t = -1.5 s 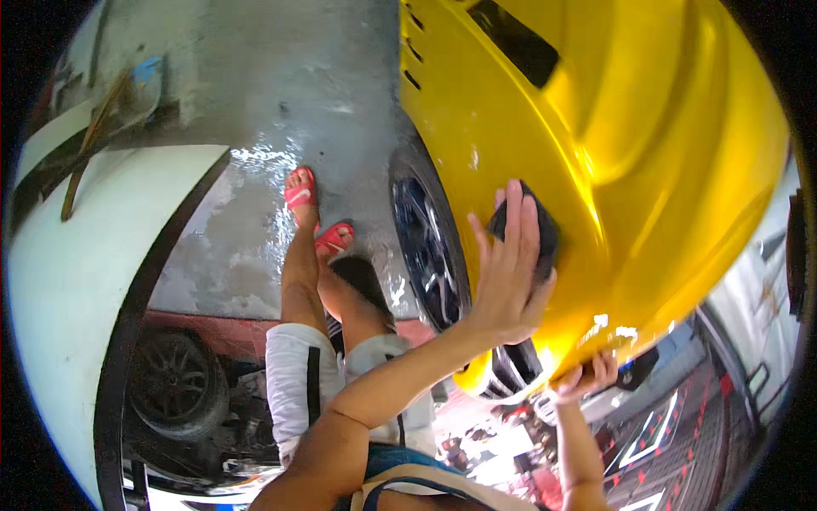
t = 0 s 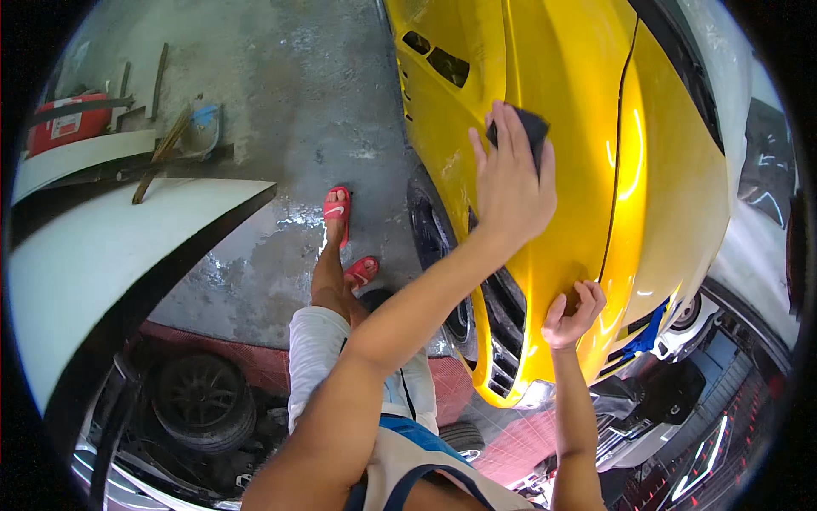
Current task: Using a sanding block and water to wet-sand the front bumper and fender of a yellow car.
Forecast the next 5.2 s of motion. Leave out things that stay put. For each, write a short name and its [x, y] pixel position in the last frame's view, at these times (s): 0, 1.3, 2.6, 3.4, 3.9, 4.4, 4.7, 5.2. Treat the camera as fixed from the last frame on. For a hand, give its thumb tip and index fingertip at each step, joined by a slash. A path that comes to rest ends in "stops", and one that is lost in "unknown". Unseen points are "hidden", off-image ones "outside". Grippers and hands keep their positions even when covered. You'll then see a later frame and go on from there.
dark gray sandpaper sheet: [522, 134] [512, 12] [531, 23] [425, 369] [416, 375] [410, 379] [514, 373] [524, 299]
left hand: [549, 169]/[505, 125] [532, 20]/outside [554, 79]/[531, 28] [437, 369]/[425, 355] [360, 335]/[352, 327] [438, 367]/[453, 371] [525, 339]/[554, 333] [568, 131]/[566, 77]
right hand: [562, 297]/[579, 285] [546, 319]/[564, 307] [544, 302]/[563, 291] [419, 380]/[417, 344] [356, 323]/[367, 326] [413, 387]/[416, 371] [496, 376]/[521, 354] [517, 306]/[555, 281]

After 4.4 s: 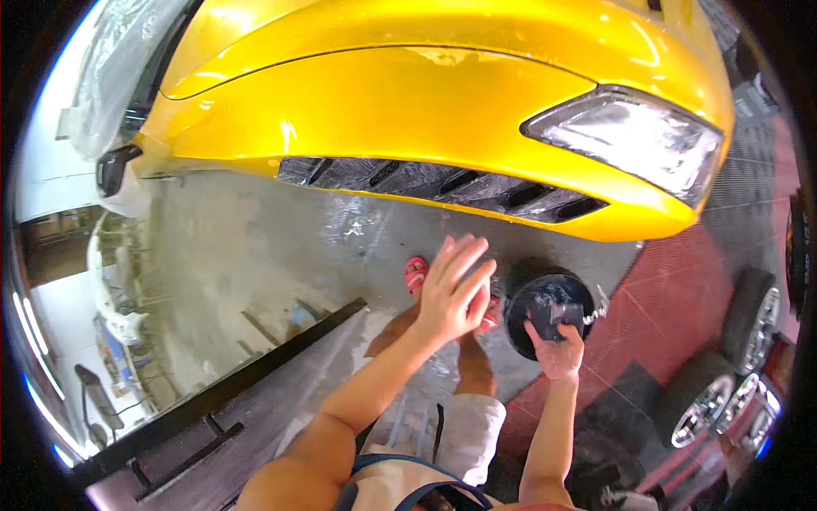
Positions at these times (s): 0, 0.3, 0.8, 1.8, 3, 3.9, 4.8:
dark gray sandpaper sheet: [555, 318] [427, 177] [368, 136] [423, 137] [506, 159] [266, 112] [216, 114]
left hand: [482, 278]/[493, 262] [434, 137]/[415, 92] [243, 103]/[221, 105] unknown
right hand: [565, 323]/[556, 303] [393, 214]/[406, 157] [390, 144]/[353, 95] [448, 152]/[418, 99] [499, 170]/[469, 137] [280, 127]/[247, 98] [215, 124]/[204, 93]

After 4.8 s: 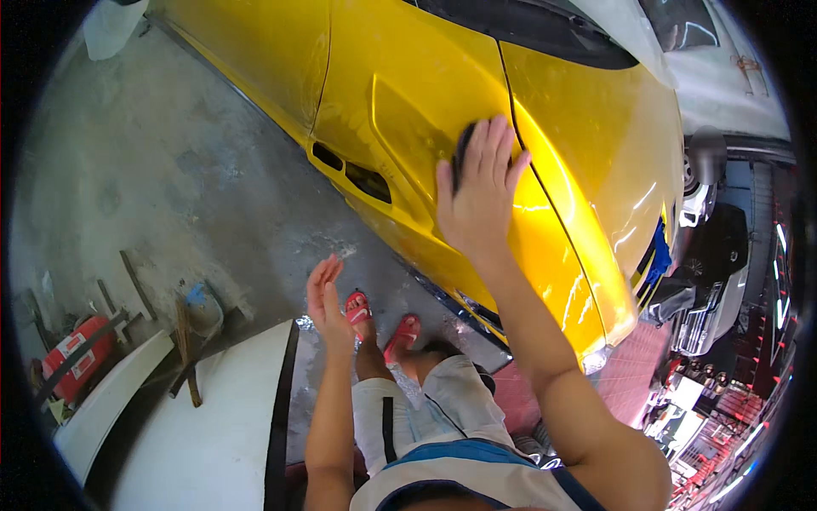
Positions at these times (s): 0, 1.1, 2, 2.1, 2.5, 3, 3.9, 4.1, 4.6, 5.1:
dark gray sandpaper sheet: [468, 156] [366, 142] [435, 361] [438, 369] [445, 390] [581, 339] [561, 179] [515, 186] [426, 95] [388, 76]
left hand: [326, 283]/[326, 260] [306, 188]/[300, 149] [485, 428]/[492, 418] [463, 421]/[467, 412] [465, 411]/[474, 396] [541, 247]/[523, 215] [497, 148]/[494, 98] [424, 199]/[448, 171] [392, 177]/[426, 171] [416, 149]/[446, 130]
right hand: [438, 148]/[479, 104] [380, 154]/[393, 113] [426, 382]/[421, 385] [425, 380]/[427, 380] [447, 396]/[440, 391] [578, 344]/[578, 314] [565, 174]/[534, 161] [496, 171]/[517, 138] [427, 105]/[455, 77] [418, 101]/[446, 74]

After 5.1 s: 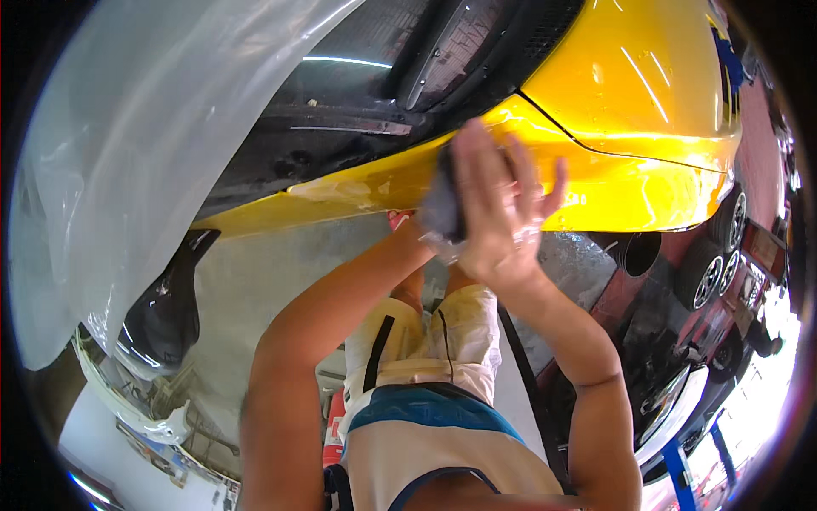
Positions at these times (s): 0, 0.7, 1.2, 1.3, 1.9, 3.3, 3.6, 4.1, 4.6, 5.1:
dark gray sandpaper sheet: [447, 194] [475, 193] [485, 185] [494, 199] [452, 210] [503, 196] [505, 196] [506, 177] [537, 160] [535, 171]
left hand: [510, 200]/[517, 163] [509, 204]/[527, 178] [500, 210]/[501, 187] [500, 215]/[501, 194] [506, 198]/[507, 167] [482, 234]/[488, 209] [487, 237]/[493, 218] [493, 228]/[489, 216] [440, 268]/[440, 262] [393, 270]/[389, 265]
right hand: [488, 191]/[481, 136] [501, 188]/[483, 141] [495, 180]/[489, 129] [497, 182]/[495, 128] [467, 203]/[449, 153] [527, 186]/[501, 149] [527, 184]/[502, 149] [512, 192]/[504, 129] [539, 166]/[532, 108] [537, 161]/[513, 116]

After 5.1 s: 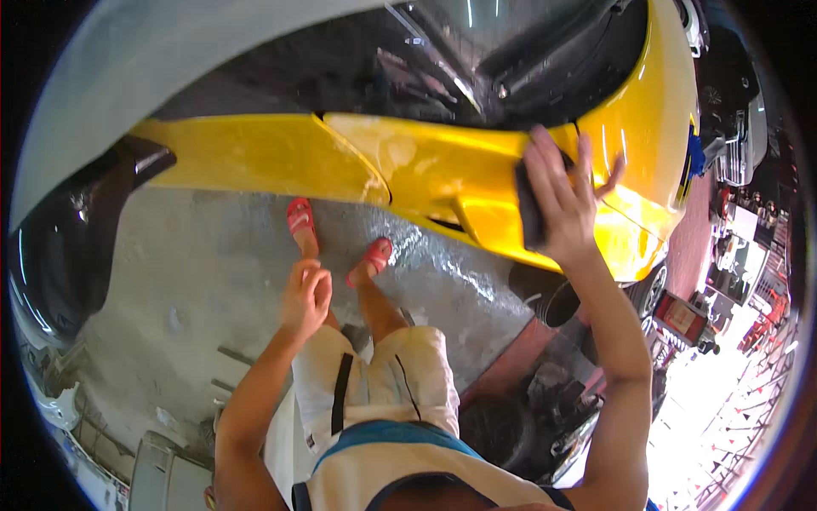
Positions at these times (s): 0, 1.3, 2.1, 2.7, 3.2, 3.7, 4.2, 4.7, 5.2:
dark gray sandpaper sheet: [534, 201] [428, 180] [429, 178] [516, 214] [420, 258] [490, 228] [546, 220] [502, 330] [536, 287]
left hand: [330, 278]/[328, 271] [328, 293]/[325, 288] [317, 310]/[317, 307] [292, 291]/[292, 285] [281, 264]/[286, 260] [309, 255]/[314, 251] [385, 243]/[390, 234] [571, 272]/[590, 263] [604, 262]/[613, 256]
right hand: [534, 193]/[533, 145] [466, 164]/[408, 137] [443, 193]/[415, 134] [526, 200]/[486, 180] [455, 271]/[462, 216] [475, 245]/[522, 223] [525, 226]/[559, 229] [508, 326]/[504, 313] [538, 285]/[534, 287]

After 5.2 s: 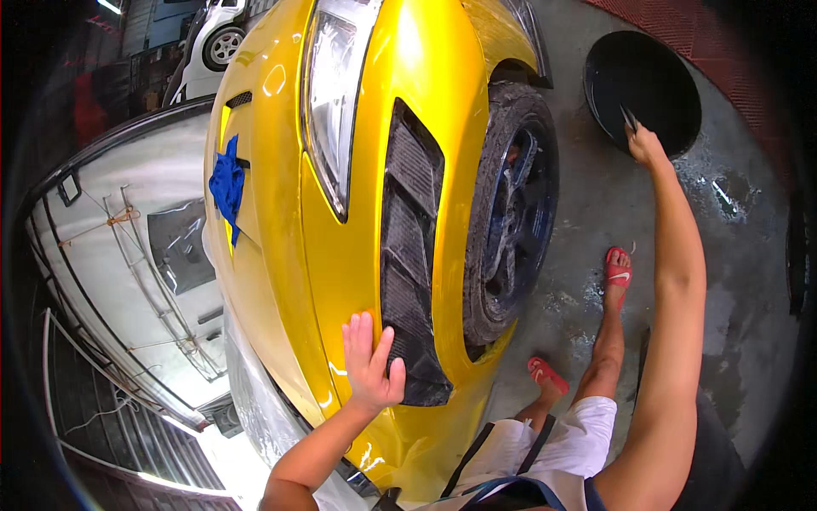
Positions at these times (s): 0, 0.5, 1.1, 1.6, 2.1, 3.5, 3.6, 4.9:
dark gray sandpaper sheet: [629, 121] [619, 137] [625, 244] [641, 232] hidden [574, 338] [563, 337] [430, 317]
black water bucket: [642, 96] [638, 97] [645, 206] [653, 237] stops
left hand: [397, 360]/[388, 327] [385, 366]/[383, 335] [388, 350]/[385, 320] [389, 355]/[382, 325] [402, 358]/[390, 329] [456, 404]/[463, 378] [460, 401]/[467, 375] [353, 209]/[343, 153]
right hand: [625, 125]/[632, 120] [626, 151]/[625, 151] [630, 251]/[629, 245] [645, 240]/[649, 245] [653, 236]/[655, 232] [575, 333]/[562, 315] [564, 338]/[551, 319] [429, 335]/[444, 282]

